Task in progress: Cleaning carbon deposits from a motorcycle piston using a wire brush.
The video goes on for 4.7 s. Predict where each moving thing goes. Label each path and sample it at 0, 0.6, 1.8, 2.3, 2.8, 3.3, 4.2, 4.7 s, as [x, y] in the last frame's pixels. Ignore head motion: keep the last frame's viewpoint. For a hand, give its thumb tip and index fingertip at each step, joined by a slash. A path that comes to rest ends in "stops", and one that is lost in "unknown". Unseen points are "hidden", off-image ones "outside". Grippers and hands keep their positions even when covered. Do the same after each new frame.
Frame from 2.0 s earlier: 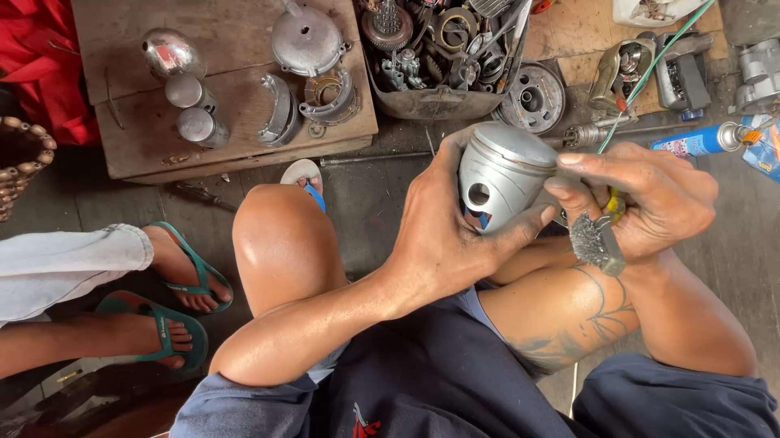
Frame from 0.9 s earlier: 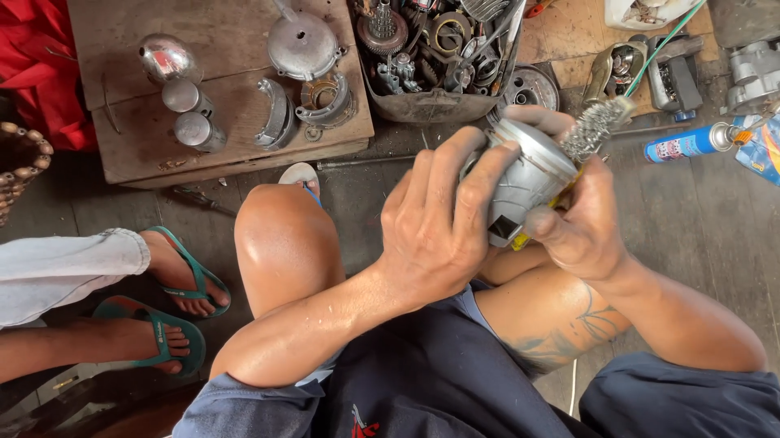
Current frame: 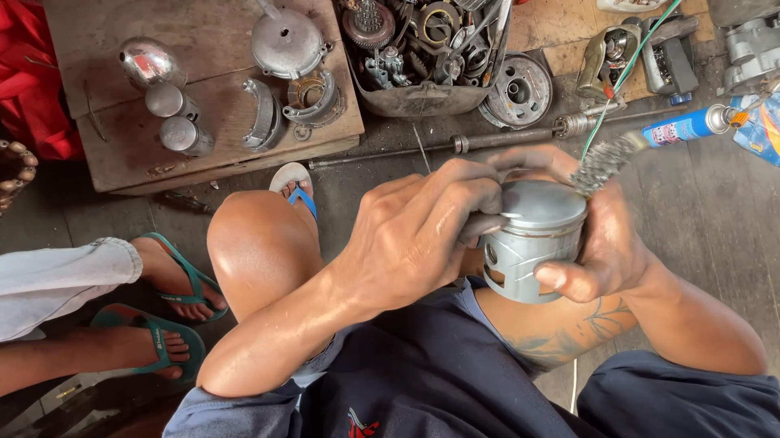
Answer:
silver piston with skirt windows: [534, 240] [577, 269] [564, 208] [558, 218] [544, 230] [536, 220] [531, 237] [531, 247]
yellow-handled wire brush: [597, 173] [616, 176] [546, 134] [559, 141] [555, 155] [549, 154] [572, 174] [577, 180]
left hand: [490, 212]/[484, 198] [529, 253]/[537, 219] [510, 205]/[524, 170] [522, 236]/[538, 202] [523, 246]/[545, 233] [506, 237]/[523, 209] [531, 248]/[554, 165] [525, 292]/[552, 199]
right hand: [541, 270]/[496, 163] [627, 280]/[585, 237] [578, 239]/[518, 172] [553, 261]/[523, 183] [535, 268]/[516, 196] [509, 247]/[519, 201] [524, 284]/[534, 181] [538, 303]/[542, 165]

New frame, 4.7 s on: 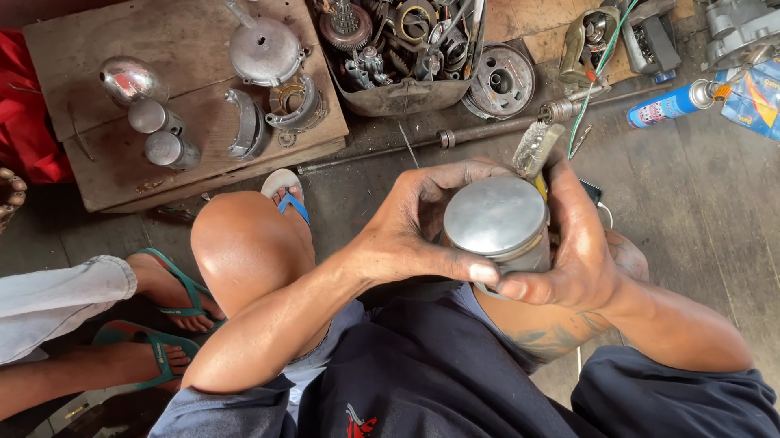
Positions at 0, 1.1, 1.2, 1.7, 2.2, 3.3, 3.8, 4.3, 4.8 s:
silver piston with skirt windows: [497, 234] [439, 186] [438, 184] [422, 172] [410, 179] [401, 183] [411, 183] [420, 180] [431, 177]
yellow-handled wire brush: [537, 164] [535, 182] [532, 177] [524, 161] [513, 166] [502, 161] [544, 186] [524, 191] [533, 187]
left hand: [490, 277]/[515, 185] [449, 167]/[474, 150] [446, 155]/[473, 152] [402, 127]/[464, 143] [381, 129]/[467, 161] [382, 141]/[441, 158] [402, 148]/[438, 133] [406, 148]/[432, 123] [422, 163]/[428, 117]
right hand: [507, 287]/[506, 153] [537, 185]/[543, 177] [531, 182]/[535, 171] [521, 161]/[527, 156] [509, 172]/[517, 163] [499, 163]/[496, 149] [553, 187]/[557, 168] [521, 187]/[530, 183] [525, 188]/[535, 180]

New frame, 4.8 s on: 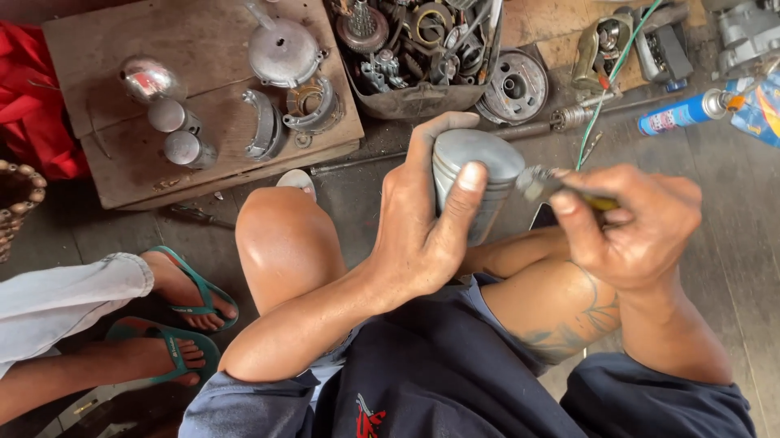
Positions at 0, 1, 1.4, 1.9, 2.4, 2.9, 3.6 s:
silver piston with skirt windows: [475, 183] [472, 175] [468, 169] [458, 134] [475, 150] [495, 166] [471, 169]
yellow-handled wire brush: [565, 192] [537, 193] [652, 118] [559, 145] [573, 172] [578, 182] [565, 173]
left hand: [472, 169]/[470, 122] [468, 147]/[481, 115] [479, 140]/[495, 129] [502, 154]/[438, 59] [517, 173]/[439, 71] [538, 191]/[484, 89] [511, 192]/[467, 92]
right hand: [559, 194]/[566, 185] [530, 195]/[532, 187] [660, 134]/[665, 129] [541, 142]/[571, 144] [550, 162]/[582, 174] [561, 175]/[600, 187] [566, 170]/[593, 177]

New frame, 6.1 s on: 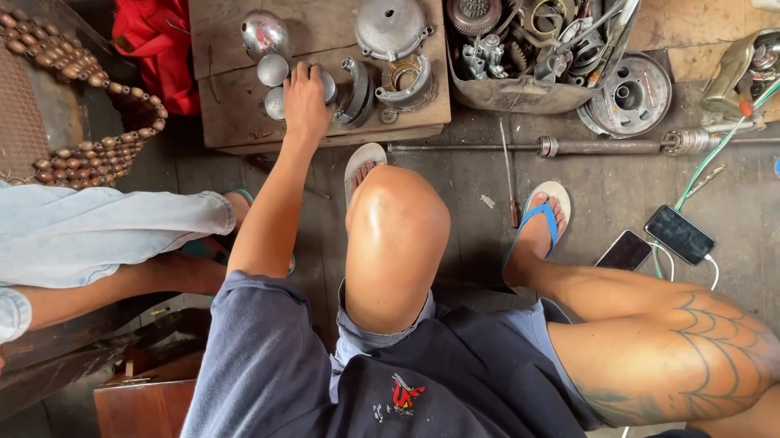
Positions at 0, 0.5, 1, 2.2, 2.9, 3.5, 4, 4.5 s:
yellow-handled wire brush: hidden hidden outside outside outside [776, 245] [675, 274] [714, 259]
silver piston with dark scuffed skirt: [275, 105] [275, 105] [270, 148] hidden outside outside outside outside
left hand: [330, 108]/[315, 70] [321, 113]/[252, 71] [285, 113]/[249, 115] outside outside outside [770, 141]/[756, 143] [681, 112]/[726, 200]

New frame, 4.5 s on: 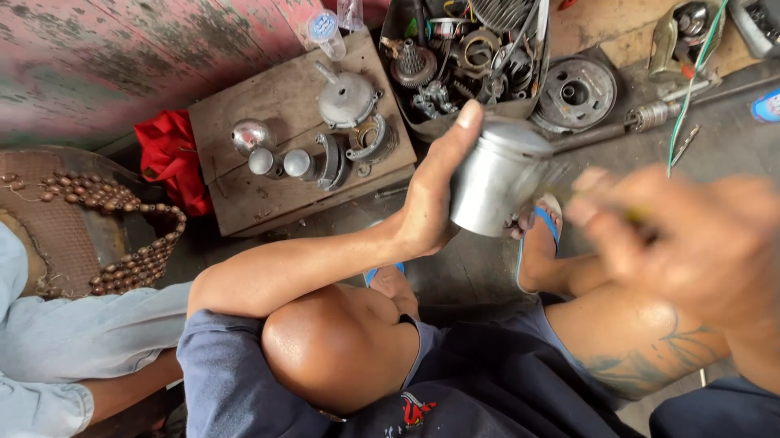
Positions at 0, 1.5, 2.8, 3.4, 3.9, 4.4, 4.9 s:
yellow-handled wire brush: [579, 201] [597, 204] [556, 227] [593, 206] [592, 195] [631, 195] [601, 193]
silver piston with dark scuffed skirt: [500, 176] [523, 171] [498, 155] [477, 126] [481, 125] [524, 155] [537, 139]
left hand: [475, 104]/[551, 153] [509, 117]/[561, 154] [472, 100]/[527, 133] [430, 145]/[457, 72] [452, 134]/[457, 74] [495, 122]/[545, 102] [520, 88]/[572, 110]
right hand: [577, 208]/[594, 205] [599, 219]/[609, 181] [563, 233]/[575, 222] [593, 214]/[617, 204] [594, 194]/[613, 183] [627, 212]/[650, 193] [607, 193]/[626, 172]

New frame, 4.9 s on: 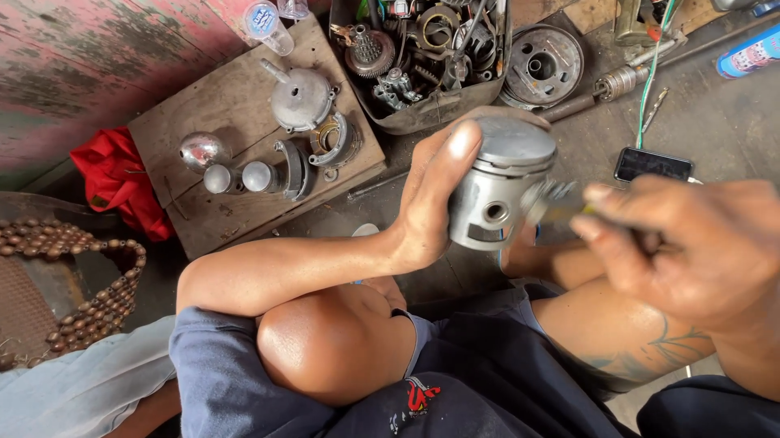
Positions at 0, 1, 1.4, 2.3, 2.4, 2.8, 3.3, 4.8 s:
yellow-handled wire brush: [579, 212] [543, 195] [508, 238] [511, 278] [479, 328] [435, 280] [441, 230] [619, 163]
silver piston with dark scuffed skirt: [502, 180] [461, 179] [461, 198] [443, 300] [441, 296] [408, 234] [369, 227] [546, 140]
left hand: [476, 129]/[539, 136] [469, 151]/[496, 139] [453, 158]/[487, 127] [427, 243]/[464, 274] [442, 248]/[484, 259] [392, 183]/[459, 187] [329, 175]/[400, 197] [533, 72]/[585, 102]
right hand: [585, 212]/[604, 187] [546, 196]/[564, 183] [528, 238]/[539, 209] [526, 291]/[536, 267] [492, 332]/[502, 317] [450, 290]/[462, 275] [448, 236]/[456, 224] [614, 165]/[634, 157]

